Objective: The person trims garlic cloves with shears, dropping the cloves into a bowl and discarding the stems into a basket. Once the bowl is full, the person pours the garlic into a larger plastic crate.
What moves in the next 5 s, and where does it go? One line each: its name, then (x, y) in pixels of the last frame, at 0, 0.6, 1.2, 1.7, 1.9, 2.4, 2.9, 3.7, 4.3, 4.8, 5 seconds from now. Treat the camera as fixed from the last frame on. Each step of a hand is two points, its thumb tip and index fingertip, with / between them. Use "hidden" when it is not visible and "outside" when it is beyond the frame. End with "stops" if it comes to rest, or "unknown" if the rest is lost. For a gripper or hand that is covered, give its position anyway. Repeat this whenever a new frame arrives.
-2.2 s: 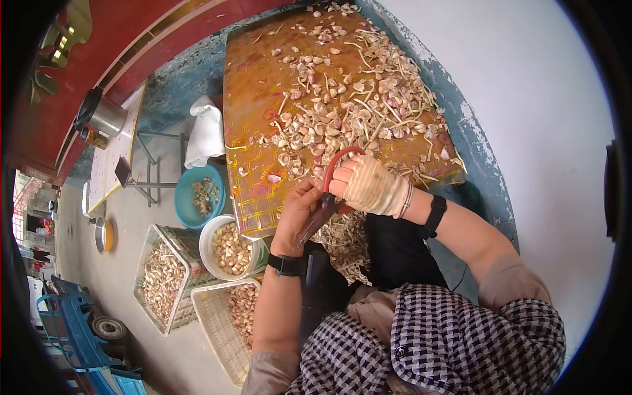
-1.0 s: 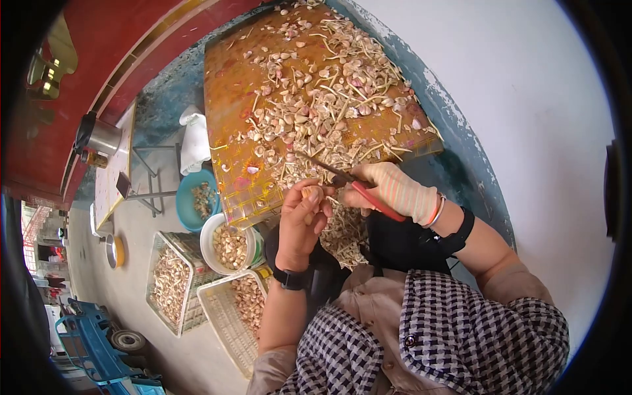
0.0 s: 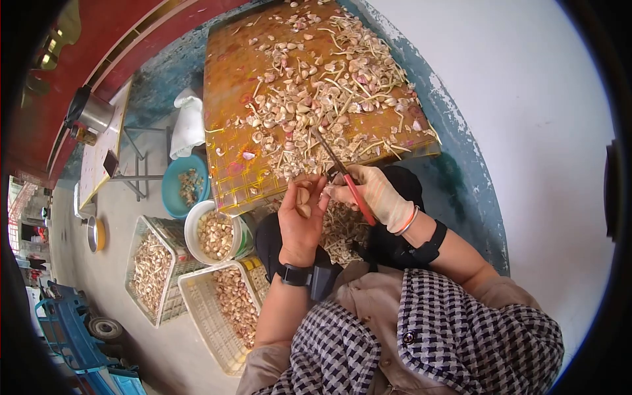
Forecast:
red-handled shears: (343, 172) (353, 184) (368, 216) (360, 225) (362, 228) (384, 225) (374, 180) (383, 168) (366, 202) (371, 204) (378, 186)
garlic cloves: (304, 200) (322, 199) (308, 224) (301, 237) (302, 240) (260, 259) hidden hidden hidden hidden hidden
garlic clove: hidden hidden hidden hidden hidden hidden hidden (293, 148) (321, 196) (324, 204) hidden
left hand: (290, 183)/(308, 174) (329, 200)/(327, 186) (324, 224)/(318, 211) (317, 237)/(313, 222) (318, 242)/(315, 229) (262, 256)/(263, 246) (236, 213)/(236, 213) (298, 148)/(293, 144) (326, 200)/(313, 166) (327, 205)/(322, 174) (303, 182)/(306, 172)
right hand: (332, 191)/(333, 182) (344, 205)/(341, 193) (369, 229)/(385, 210) (362, 238)/(379, 214) (367, 238)/(381, 218) (363, 242)/(382, 228) (360, 195)/(370, 199) (378, 184)/(396, 176) (362, 215)/(380, 202) (363, 220)/(380, 212) (369, 200)/(380, 208)

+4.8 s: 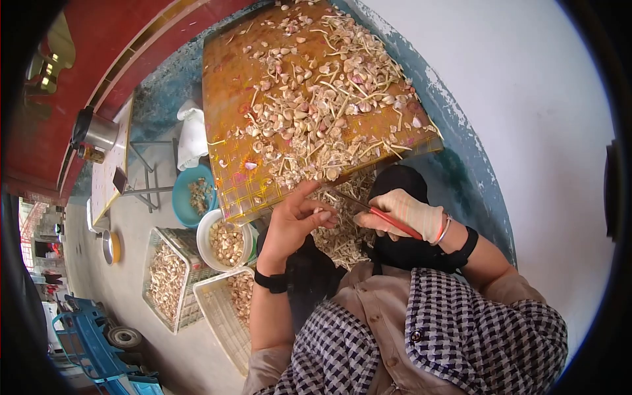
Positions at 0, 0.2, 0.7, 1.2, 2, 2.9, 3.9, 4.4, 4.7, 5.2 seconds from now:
red-handled shears: (370, 209) (375, 192) (382, 157) (366, 139) (346, 151) (332, 112) (315, 109) (311, 164) (315, 169) (307, 130)
handful of garlic cloves: hidden hidden (283, 125) (279, 131) (318, 186) (318, 152) (288, 171) (299, 182) (292, 198) (282, 206)
left hand: (325, 213)/(319, 182) (301, 191)/(304, 181) (292, 131)/(280, 137) (288, 128)/(287, 140) (295, 170)/(312, 180) (314, 137)/(324, 135) (280, 160)/(286, 160) (298, 177)/(300, 169) (284, 193)/(288, 185) (277, 190)/(283, 190)
right hand: (362, 226)/(380, 216) (365, 207)/(379, 213) (372, 168)/(381, 182) (359, 153)/(367, 154) (331, 181)/(331, 183) (332, 119)/(343, 116) (312, 125)/(319, 122) (309, 179)/(304, 165) (313, 189)/(315, 174) (311, 131)/(315, 117)

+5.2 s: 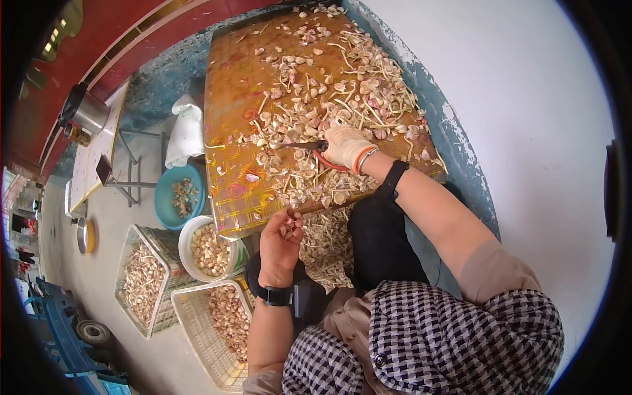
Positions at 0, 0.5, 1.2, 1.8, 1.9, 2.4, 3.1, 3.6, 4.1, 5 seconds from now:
red-handled shears: (317, 148) (329, 192) (332, 105) (318, 125) (314, 135) (301, 169) (315, 121) (308, 121) (306, 125) (309, 160)
handful of garlic cloves: (288, 227) (321, 227) hidden hidden hidden hidden hidden hidden hidden hidden
handful of garlic cloves: hidden hidden hidden hidden (313, 150) (308, 159) (302, 170) (285, 177) (304, 179) (294, 186)
left hand: (284, 210)/(290, 210) (311, 226)/(316, 208) (220, 323)/(202, 318) (298, 159)/(297, 154) (316, 149)/(317, 142) (294, 169)/(303, 168) (296, 158)/(302, 152) (281, 162)/(289, 160) (291, 162)/(302, 160) (278, 178)/(293, 182)
right hand: (322, 150)/(327, 135) (324, 213)/(322, 218) (334, 120)/(339, 114) (315, 141)/(320, 131) (315, 151)/(314, 152) (310, 181)/(317, 170) (316, 127)/(323, 127) (306, 129)/(308, 129) (306, 151)/(314, 154) (302, 177)/(304, 170)

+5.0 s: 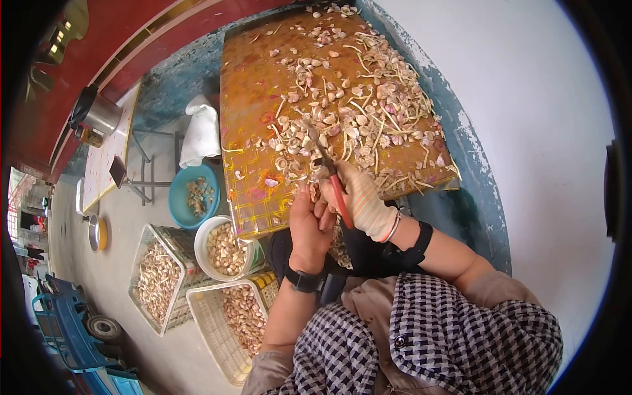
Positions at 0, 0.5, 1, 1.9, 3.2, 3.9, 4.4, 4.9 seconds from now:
red-handled shears: (331, 170) (329, 195) (323, 212) (330, 160) (369, 135) (344, 120) (345, 151) (358, 146)
handful of garlic cloves: (315, 195) (309, 216) (309, 228) hidden hidden hidden hidden hidden
handful of garlic cloves: hidden hidden hidden hidden (317, 170) (314, 171) (332, 179) (314, 180)
left hand: (299, 186)/(314, 191) (298, 204)/(308, 205) (295, 224)/(315, 230) (218, 312)/(222, 316) (317, 178)/(320, 176) (310, 157)/(320, 161) (329, 170)/(335, 175) (306, 168)/(315, 162)
right hand: (324, 188)/(326, 180) (331, 208)/(332, 191) (316, 231)/(315, 221) (327, 173)/(335, 169) (371, 144)/(377, 138) (344, 137)/(339, 137) (341, 174)/(338, 171) (359, 154)/(363, 144)

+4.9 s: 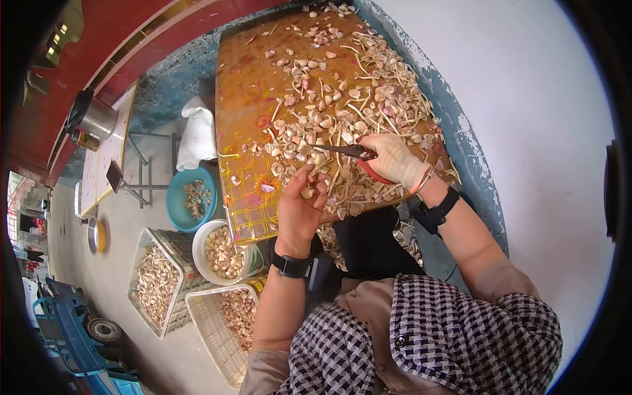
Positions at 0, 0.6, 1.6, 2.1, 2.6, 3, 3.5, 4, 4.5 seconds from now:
red-handled shears: (355, 152) (320, 195) (330, 238) (300, 279) (322, 269) (331, 273) (319, 284) (320, 298) (345, 297)
handful of garlic cloves: (310, 188) hidden (316, 246) (230, 287) (211, 298) (223, 310) (241, 295) (277, 316) hidden
left hand: (302, 175)/(311, 169) (303, 186)/(324, 177) (312, 248)/(317, 240) (224, 283)/(227, 280) (192, 298)/(203, 278) (217, 308)/(216, 291) (226, 289)/(245, 274) (255, 308)/(271, 288) (234, 319)/(249, 310)
right hand: (357, 160)/(361, 150) (322, 209)/(328, 194) (325, 255)/(330, 238) (300, 291)/(300, 277) (318, 283)/(320, 263) (328, 287)/(330, 269) (314, 302)/(323, 276) (324, 312)/(337, 290) (334, 316)/(344, 306)

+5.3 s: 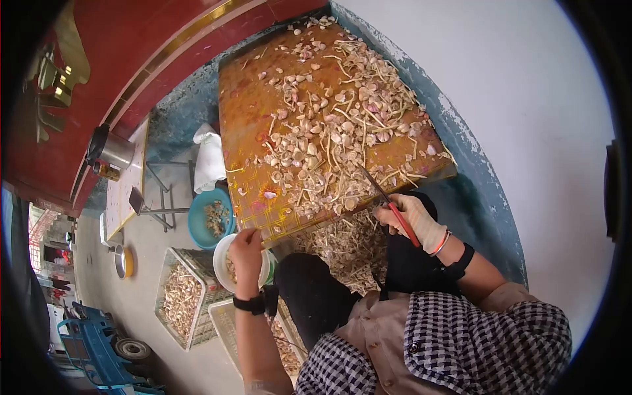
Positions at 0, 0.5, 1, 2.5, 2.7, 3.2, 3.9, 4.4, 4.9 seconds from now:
red-handled shears: (387, 200) (399, 183) (358, 159) (389, 209) (398, 189) (382, 212) (369, 232) (344, 235) (312, 254)
garlic cloves: hidden (307, 157) (345, 178) (314, 139) (320, 146) (327, 218) (326, 256) (318, 278) (296, 285)
left hand: (258, 232)/(257, 231) (313, 160)/(304, 159) (346, 187)/(346, 173) (323, 141)/(308, 143) (328, 142)/(318, 146) (340, 222)/(334, 210) (339, 255)/(333, 244) (311, 263)/(320, 264) (282, 271)/(299, 271)
right hand: (374, 214)/(382, 215) (388, 196)/(394, 204) (350, 169)/(351, 177) (395, 222)/(403, 211) (394, 206)/(402, 199) (389, 222)/(400, 202) (363, 251)/(361, 243) (338, 269)/(335, 257) (307, 277)/(306, 267)

